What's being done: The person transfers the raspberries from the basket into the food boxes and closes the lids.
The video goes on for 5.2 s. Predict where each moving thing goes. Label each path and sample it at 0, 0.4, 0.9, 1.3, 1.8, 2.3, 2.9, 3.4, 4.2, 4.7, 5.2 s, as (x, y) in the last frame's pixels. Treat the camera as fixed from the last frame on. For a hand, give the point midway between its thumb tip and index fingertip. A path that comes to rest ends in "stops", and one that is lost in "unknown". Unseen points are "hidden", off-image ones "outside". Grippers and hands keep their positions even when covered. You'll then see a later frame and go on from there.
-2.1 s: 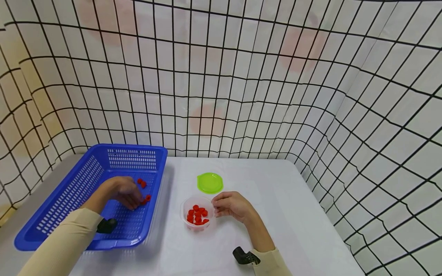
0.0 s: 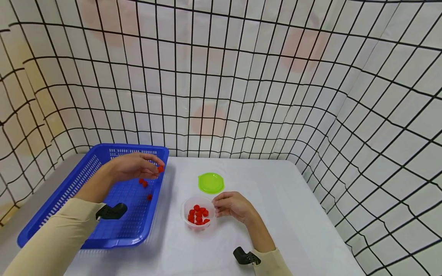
red raspberry: (160, 169) (183, 175) (202, 190) (206, 198) (204, 203) (203, 205) hidden hidden hidden hidden hidden
left hand: (165, 169) (188, 172) (208, 186) (211, 196) (208, 200) (208, 201) (208, 202) (203, 188) (165, 168) (153, 185) (149, 192)

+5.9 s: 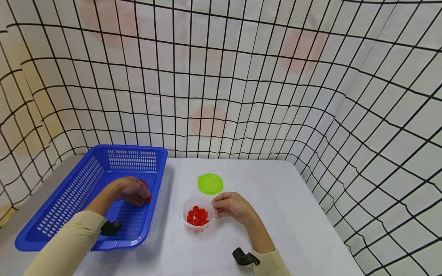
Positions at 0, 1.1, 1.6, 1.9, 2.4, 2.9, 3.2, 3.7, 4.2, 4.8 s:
red raspberry: (148, 199) (148, 200) (148, 179) (157, 169) (184, 184) (194, 199) (197, 201) (198, 205) (197, 206) hidden
left hand: (152, 196) (152, 195) (153, 175) (162, 164) (189, 178) (200, 194) (202, 196) (204, 199) stops

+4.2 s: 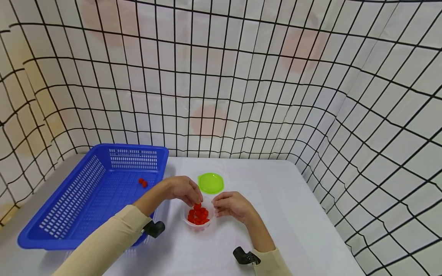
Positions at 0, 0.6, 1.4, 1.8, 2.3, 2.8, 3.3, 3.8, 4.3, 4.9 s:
red raspberry: (145, 184) (145, 184) (145, 184) (145, 184) (145, 184) (145, 184) (145, 184) (146, 188) (146, 184) (149, 167)
left hand: (204, 200) (204, 201) (197, 179) (169, 159) (151, 167) (146, 175) (147, 181) (148, 186) (148, 181) (154, 165)

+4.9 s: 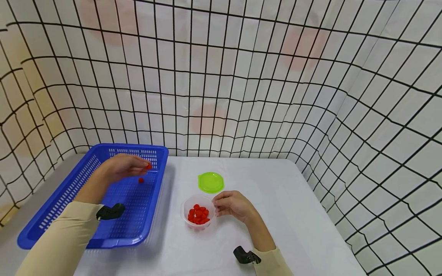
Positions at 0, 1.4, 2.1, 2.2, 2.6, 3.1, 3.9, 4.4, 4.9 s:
red raspberry: (148, 166) (200, 200) (203, 203) (203, 203) (203, 202) hidden hidden hidden hidden
left hand: (154, 165) (203, 195) (207, 198) (207, 198) (207, 197) (207, 197) (186, 163) (159, 159) (145, 168)

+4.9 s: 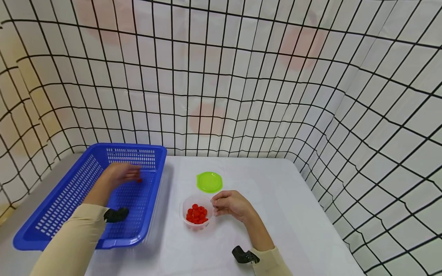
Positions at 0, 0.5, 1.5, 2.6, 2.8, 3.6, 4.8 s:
red raspberry: (139, 180) (139, 180) (139, 181) (139, 179) (140, 178) (156, 160) (200, 201)
left hand: (143, 167) (135, 174) (142, 180) (142, 178) (144, 175) (161, 157) (205, 197)

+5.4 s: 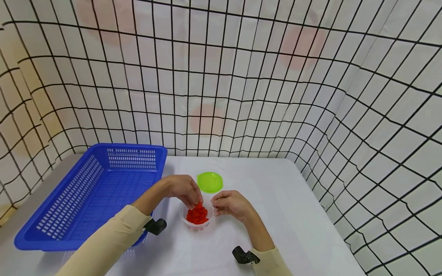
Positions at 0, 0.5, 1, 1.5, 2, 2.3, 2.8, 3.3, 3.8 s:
left hand: (204, 203) (205, 205) (206, 204) (207, 199) (204, 173) stops
right hand: (215, 201) (216, 201) (216, 201) (216, 201) (223, 188) (230, 173) (227, 174) (224, 177) (223, 176)

